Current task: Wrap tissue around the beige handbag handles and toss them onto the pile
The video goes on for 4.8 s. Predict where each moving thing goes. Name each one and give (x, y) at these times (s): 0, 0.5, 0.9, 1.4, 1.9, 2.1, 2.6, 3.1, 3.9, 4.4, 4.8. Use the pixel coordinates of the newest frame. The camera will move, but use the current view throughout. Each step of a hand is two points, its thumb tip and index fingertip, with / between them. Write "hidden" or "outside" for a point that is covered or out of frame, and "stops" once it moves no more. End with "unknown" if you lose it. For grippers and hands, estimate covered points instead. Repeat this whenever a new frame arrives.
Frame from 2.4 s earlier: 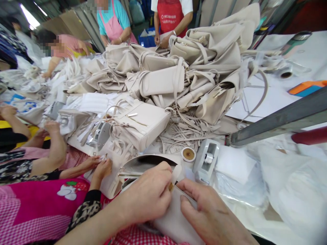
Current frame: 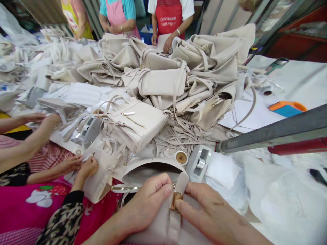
beige handbag with gold clasp: (163, 211) (166, 197) (167, 201) (167, 201) (166, 200) (166, 205) (176, 204) (170, 211) (171, 212) (179, 190) (173, 169)
left hand: (174, 184)/(169, 196) (180, 177)/(176, 197) (189, 186)/(184, 202) (190, 187)/(186, 203) (190, 194)/(187, 211) (182, 183)/(177, 196) (180, 171)/(167, 179) (183, 191)/(182, 196) (181, 194)/(178, 191) (138, 150)/(145, 147) (121, 175)/(122, 159)

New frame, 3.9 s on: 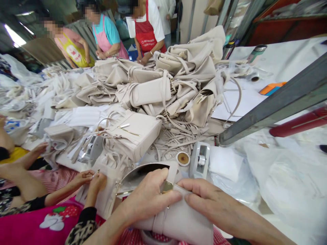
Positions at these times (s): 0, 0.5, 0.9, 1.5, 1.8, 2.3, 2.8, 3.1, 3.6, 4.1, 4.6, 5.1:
beige handbag with gold clasp: (169, 211) (176, 187) (175, 168) (174, 167) (164, 171) (159, 179) (150, 195) (151, 176) (167, 172) (158, 169) (158, 172) (153, 181)
left hand: (176, 193)/(174, 191) (129, 158)/(137, 154) (122, 184)/(122, 170) (135, 175)/(137, 157) (137, 176)/(137, 154) (141, 134)/(149, 103) (110, 137)/(120, 135) (99, 173)/(107, 174) (130, 180)/(136, 166) (131, 166)/(137, 153) (135, 157)/(141, 156) (131, 164)/(137, 158)
right hand: (184, 196)/(176, 204) (189, 177)/(179, 176) (183, 155)/(180, 153) (172, 161)/(172, 158) (139, 186)/(154, 190) unknown

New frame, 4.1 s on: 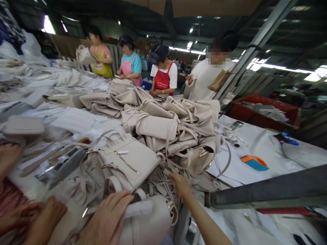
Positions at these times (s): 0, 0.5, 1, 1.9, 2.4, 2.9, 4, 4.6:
beige handbag with gold clasp: (143, 221) (143, 231) outside (133, 236) (135, 233) stops
beige strap tag with metal fitting: hidden hidden outside (139, 230) (139, 231) (142, 225) (136, 232) outside
left hand: (122, 217)/(136, 199) (138, 208)/(142, 207) (133, 219)/(139, 209) (136, 233)/(127, 225) (141, 242)/(140, 222) (142, 232)/(143, 224) (132, 233)/(129, 222) outside
right hand: (170, 175)/(170, 179) (184, 173)/(179, 172) (134, 228)/outside (139, 236)/(140, 238) (139, 239)/(134, 215) (145, 241)/(145, 222) outside/(141, 226) outside

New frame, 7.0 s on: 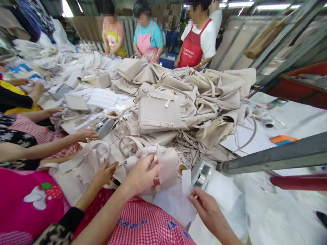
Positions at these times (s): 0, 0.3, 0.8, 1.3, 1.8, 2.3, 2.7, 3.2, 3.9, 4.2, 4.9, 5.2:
beige strap tag with metal fitting: (154, 162) (166, 166) (159, 163) (158, 178) (159, 198) (163, 195) (160, 191) (157, 164) hidden hidden hidden (159, 167)
white tissue sheet: (180, 196) (174, 194) (171, 190) (167, 207) (160, 209) (159, 202) (162, 200) (153, 198) (144, 196) (144, 195) (141, 198) (141, 195)
left hand: (163, 167)/(160, 169) (173, 181)/(172, 183) (170, 180)/(163, 178) (157, 188)/(158, 194) (161, 187)/(158, 195) (161, 183)/(161, 187) (160, 179)/(161, 180) (156, 170)/(161, 178) (158, 189)/(156, 179) (152, 185)/(151, 185) (155, 189)/(153, 182) (154, 188)/(150, 189)
right hand: (189, 197)/(193, 204) (179, 200)/(179, 205) (174, 176)/(176, 165) (169, 189)/(167, 184) (165, 181)/(158, 182) (161, 184)/(159, 176) (184, 178)/(167, 181) (159, 178)/(165, 184) (152, 173)/(159, 175) (152, 170)/(161, 175) (151, 170)/(159, 175) (148, 178)/(153, 171)

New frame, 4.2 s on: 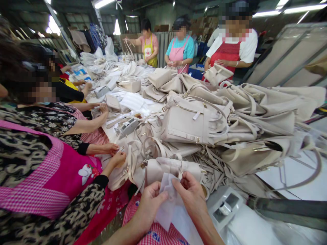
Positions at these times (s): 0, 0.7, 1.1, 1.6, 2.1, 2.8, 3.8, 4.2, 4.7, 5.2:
beige strap tag with metal fitting: hidden hidden (179, 176) (181, 177) (181, 174) (177, 175) (171, 173) (173, 174) (172, 173) (172, 171)
white tissue sheet: (168, 200) (166, 201) (165, 198) (165, 197) (167, 194) (169, 198) (169, 196) (171, 190) (168, 188) (168, 185)
left hand: (170, 193)/(167, 192) (172, 198)/(171, 190) (171, 197)/(167, 196) (161, 201)/(161, 201) (162, 204)/(168, 203) (174, 180)/(173, 186) (171, 181)/(165, 176) (177, 183)/(171, 182) (176, 181)/(172, 182) (176, 176)/(172, 176)
right hand: (172, 178)/(181, 186) (172, 177)/(179, 185) (168, 184)/(173, 179) (171, 177)/(175, 181) (173, 180)/(175, 173) (177, 180)/(176, 184) (175, 174)/(175, 177) (244, 221)/(238, 226) (212, 233)/(217, 237) (191, 217)/(191, 224)

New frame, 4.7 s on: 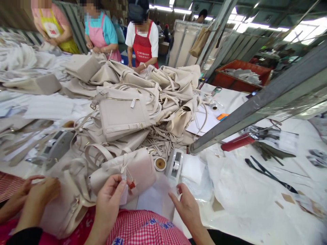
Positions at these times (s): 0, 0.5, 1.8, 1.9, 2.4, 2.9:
beige strap tag with metal fitting: (124, 175) (122, 173) (131, 172) (131, 173) (128, 177) (124, 178)
white tissue sheet: (123, 193) (122, 190) (124, 193) (124, 192) (119, 211) (119, 218)
left hand: (128, 180)/(127, 183) (126, 176)/(125, 178) (127, 184)/(130, 183) (126, 185)/(129, 183) (124, 187)/(124, 190) (124, 193)/(118, 193)
right hand: (173, 193)/(177, 193) (158, 195)/(159, 200) (126, 182)/(130, 190) (126, 182)/(129, 190) (123, 186)/(128, 191) (122, 195)/(118, 183)

